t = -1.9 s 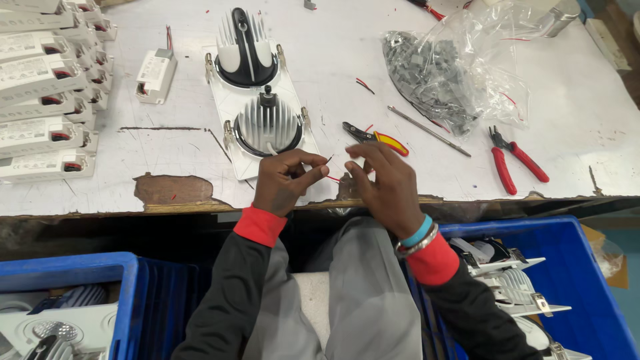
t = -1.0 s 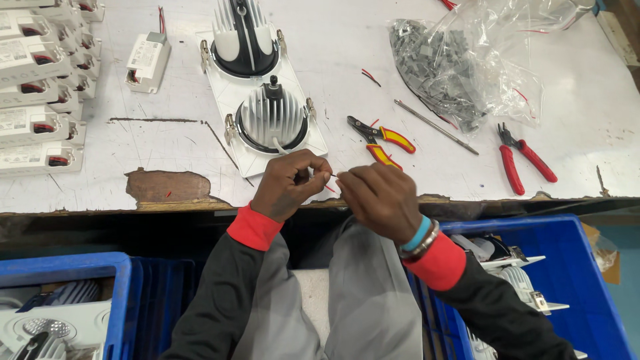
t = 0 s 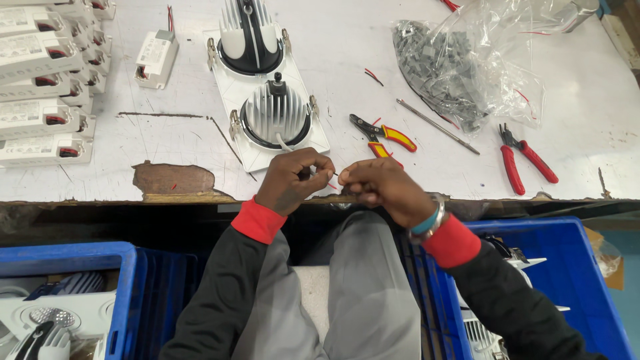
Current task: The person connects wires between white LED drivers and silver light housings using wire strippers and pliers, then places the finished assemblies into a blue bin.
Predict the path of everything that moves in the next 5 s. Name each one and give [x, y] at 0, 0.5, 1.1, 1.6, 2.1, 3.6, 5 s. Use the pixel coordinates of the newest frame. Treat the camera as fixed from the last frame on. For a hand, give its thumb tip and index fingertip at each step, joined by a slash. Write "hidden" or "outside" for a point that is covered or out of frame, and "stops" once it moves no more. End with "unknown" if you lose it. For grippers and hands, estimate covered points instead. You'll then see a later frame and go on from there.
white LED driver: [157, 59] [157, 59] [157, 59] [157, 59] [157, 59] [199, 71] [376, 172]
left hand: [328, 174]/[329, 174] [328, 172]/[327, 173] [327, 172]/[327, 173] [326, 171]/[325, 172] [327, 172]/[327, 172] [196, 106]/[175, 90] [335, 177]/[335, 170]
right hand: [351, 176]/[346, 183] [342, 176]/[342, 173] [340, 170]/[335, 180] [338, 178]/[342, 173] [345, 182]/[350, 172] [351, 145]/[361, 129] [434, 135]/[437, 127]

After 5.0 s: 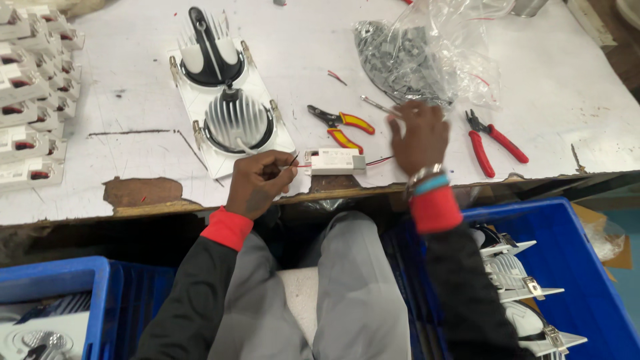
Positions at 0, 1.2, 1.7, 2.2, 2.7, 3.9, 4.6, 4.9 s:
thin metal screwdriver: [390, 112] [334, 100] [341, 109] [339, 107] [328, 97] [332, 105] [338, 99] [344, 105]
left hand: [294, 170]/[295, 163] [301, 162]/[298, 157] [301, 161]/[299, 155] [303, 163]/[302, 158] [304, 159]/[301, 154] [304, 165]/[306, 153] [307, 159]/[315, 148] [304, 156]/[311, 151]
right hand: [390, 120]/[393, 113] [392, 50]/[362, 97] [373, 75]/[394, 42] [419, 57]/[364, 98] [384, 56]/[360, 101] [391, 54]/[359, 106] [395, 56]/[361, 108] [412, 56]/[371, 106]

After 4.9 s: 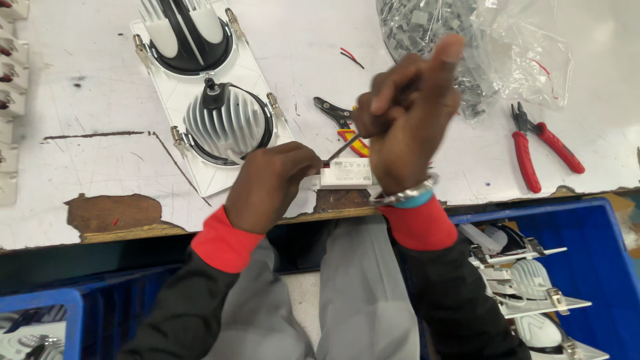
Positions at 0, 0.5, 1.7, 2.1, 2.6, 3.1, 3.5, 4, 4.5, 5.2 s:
thin metal screwdriver: [370, 127] [487, 157] stops
clear plastic bag of gray caps: [470, 48] [470, 48] [470, 48] [470, 48] [454, 28] [459, 26] [459, 20] [483, 35] stops
handful of gray plastic caps: hidden hidden hidden hidden hidden hidden [519, 10] [373, 104] [398, 119] [396, 135]
left hand: [308, 168]/[317, 163] [297, 177]/[306, 164] [299, 168]/[299, 163] stops
right hand: [477, 54]/[403, 116] [412, 121]/[413, 123] [449, 25]/[447, 15] [443, 22]/[440, 16] [433, 20]/[437, 21] outside [504, 17]/[509, 9] [352, 106]/[353, 96] [395, 85]/[398, 78] [338, 154]/[336, 135]

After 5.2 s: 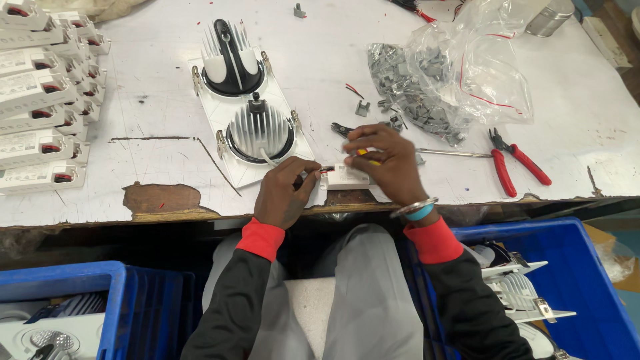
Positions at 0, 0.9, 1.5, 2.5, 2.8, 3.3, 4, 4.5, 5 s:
small gray terminal cap: [352, 152] [329, 162] [324, 170] [323, 179] [323, 179] [325, 176] [323, 172] [325, 170] [327, 168]
left hand: [318, 174]/[318, 167] [319, 175]/[317, 160] [318, 173]/[317, 165] [325, 187]/[317, 167] [325, 185]/[319, 166] [316, 180]/[318, 165] [326, 180]/[319, 161] [321, 180]/[315, 168] [334, 194]/[328, 157]
right hand: [348, 160]/[347, 145] [335, 167]/[335, 153] [332, 182]/[327, 166] [330, 187]/[334, 164] [326, 186]/[333, 164] [328, 183]/[337, 162] [327, 183]/[328, 162] [325, 185]/[327, 163] [486, 160]/[503, 160]

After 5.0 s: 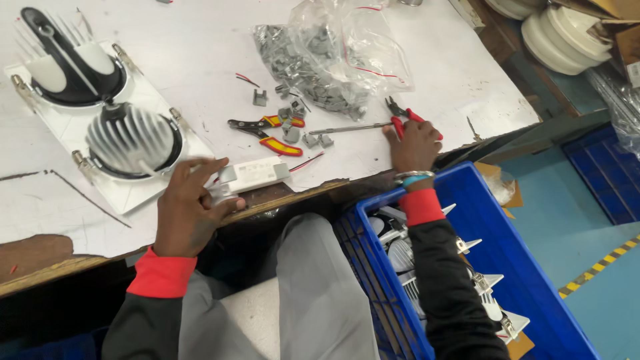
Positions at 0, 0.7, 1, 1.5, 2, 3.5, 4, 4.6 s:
white twin-lamp light housing: [105, 118] [105, 118] [105, 118] [105, 118] [105, 118] [63, 89] [66, 82] [83, 100]
white LED driver: [252, 175] [225, 185] [225, 187] [221, 190] [219, 184] [5, 267] outside outside
red-handled cutting pliers: [405, 119] [233, 149] [260, 139] [212, 160] [324, 118] [405, 101] stops
small gray terminal cap: [227, 175] [206, 181] [209, 181] [208, 185] [203, 181] hidden outside outside
left hand: [243, 202]/[224, 162] [227, 199]/[162, 140] [229, 199]/[161, 141] [227, 198]/[159, 142] [234, 199]/[209, 166] [23, 119]/outside [213, 102]/[229, 68] [210, 144]/[208, 135]
right hand: [390, 127]/[404, 124] [296, 161]/[282, 155] [304, 162]/[300, 157] [257, 179]/[264, 169] [360, 144]/[355, 137] [393, 111]/[399, 110] [391, 107]/[399, 110] [397, 106]/[405, 105]

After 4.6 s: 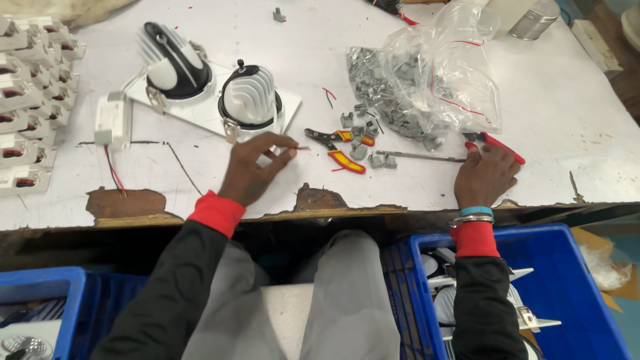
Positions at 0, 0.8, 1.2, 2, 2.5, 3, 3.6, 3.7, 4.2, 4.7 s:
yellow and red wire stripper: [336, 144] [336, 141] [396, 103] [303, 174] [299, 179] [299, 181] [300, 182] [300, 181] [314, 173] [313, 182]
left hand: [292, 150]/[292, 143] [278, 166]/[282, 162] [277, 168]/[279, 163] [264, 159]/[269, 157] [264, 160]/[269, 161] [264, 161]/[268, 163] [267, 163]/[268, 167] [267, 163]/[268, 168] [273, 175]/[246, 190] [259, 166]/[262, 160]
right hand: [475, 149]/[485, 149] [332, 160]/[346, 154] [405, 125]/[400, 120] [286, 199]/[301, 188] [279, 192]/[299, 201] [280, 190]/[302, 200] [284, 189]/[304, 203] [285, 189]/[304, 203] [307, 180]/[302, 195] [295, 197]/[313, 199]

